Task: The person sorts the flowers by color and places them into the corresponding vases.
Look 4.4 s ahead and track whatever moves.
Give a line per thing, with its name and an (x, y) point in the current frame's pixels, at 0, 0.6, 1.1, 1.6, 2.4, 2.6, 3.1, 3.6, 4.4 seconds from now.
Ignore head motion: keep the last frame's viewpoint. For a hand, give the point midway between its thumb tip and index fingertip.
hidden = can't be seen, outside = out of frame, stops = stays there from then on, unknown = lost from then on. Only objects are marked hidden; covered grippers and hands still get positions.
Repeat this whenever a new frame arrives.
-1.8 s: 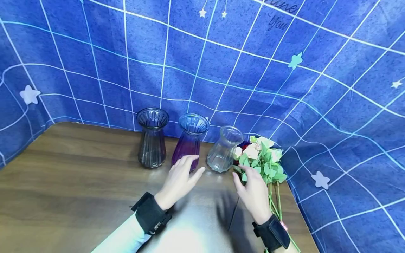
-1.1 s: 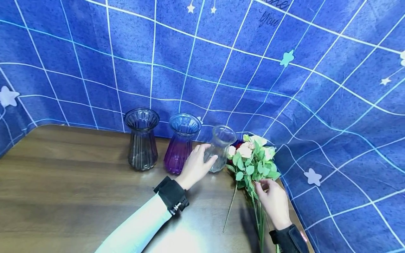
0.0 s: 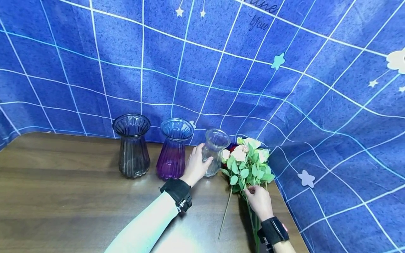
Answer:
pale pink flower stem with two blooms and a bud: (245, 178) (244, 178) (245, 178) (245, 176) (248, 166) (251, 158) (255, 140) (259, 114) (260, 94)
right hand: (243, 189) (241, 189) (241, 189) (241, 187) (243, 179) (246, 171) (248, 152) (251, 123) (250, 103)

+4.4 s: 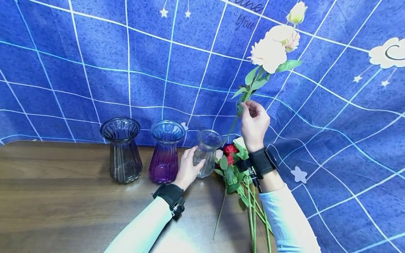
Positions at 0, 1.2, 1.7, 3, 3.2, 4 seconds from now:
pale pink flower stem with two blooms and a bud: (248, 93) (239, 96) (235, 103) (220, 124) (218, 125) (215, 130)
right hand: (239, 102) (230, 105) (227, 111) (212, 132) stops

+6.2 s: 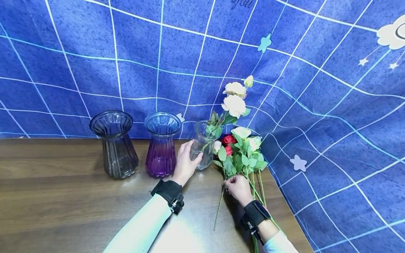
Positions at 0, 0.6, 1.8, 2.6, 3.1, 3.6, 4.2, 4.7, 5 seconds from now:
single pale pink rose: (225, 175) (225, 175) (240, 169) (270, 135) (269, 102) (257, 88) (244, 91) (232, 98) (229, 103)
right hand: (221, 184) (220, 182) (234, 173) (260, 140) (260, 106) (250, 92) (238, 95) (227, 102) (223, 107)

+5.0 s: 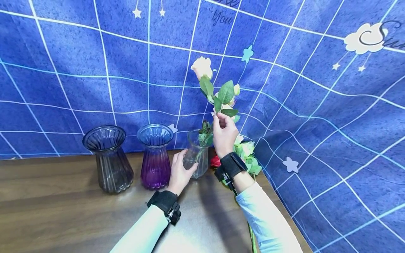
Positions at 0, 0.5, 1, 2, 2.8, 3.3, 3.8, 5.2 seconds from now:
single pale pink rose: (216, 110) (208, 119) (201, 127) (191, 135) stops
right hand: (212, 115) (204, 123) (198, 130) (190, 138) (197, 132) (210, 128) (228, 133) (255, 172)

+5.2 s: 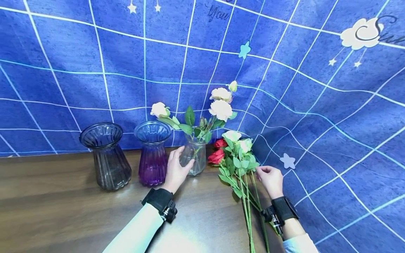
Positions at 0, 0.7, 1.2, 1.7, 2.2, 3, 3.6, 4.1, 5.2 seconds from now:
white rose with thick green stem: (253, 176) (253, 176) (253, 176) (253, 176) (253, 176) (253, 176) (251, 175) (252, 174) (263, 168)
left hand: (185, 154) (174, 157) (155, 159) (143, 156) (144, 153) (145, 152) (143, 151) stops
right hand: (252, 169) (256, 176) (257, 180) (254, 182) (254, 183) (250, 182) (249, 180) (250, 179) (259, 170)

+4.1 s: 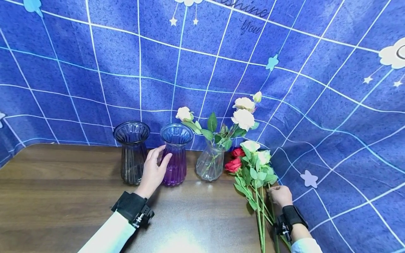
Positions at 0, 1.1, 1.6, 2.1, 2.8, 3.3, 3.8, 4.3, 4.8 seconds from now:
white rose with thick green stem: (269, 186) (282, 181) (282, 170) (281, 145) (256, 109) (245, 72) (235, 58) (225, 53) (215, 58)
right hand: (266, 191) (278, 183) (277, 172) (273, 151) (249, 114) (235, 79) (225, 64) (217, 59) (207, 65)

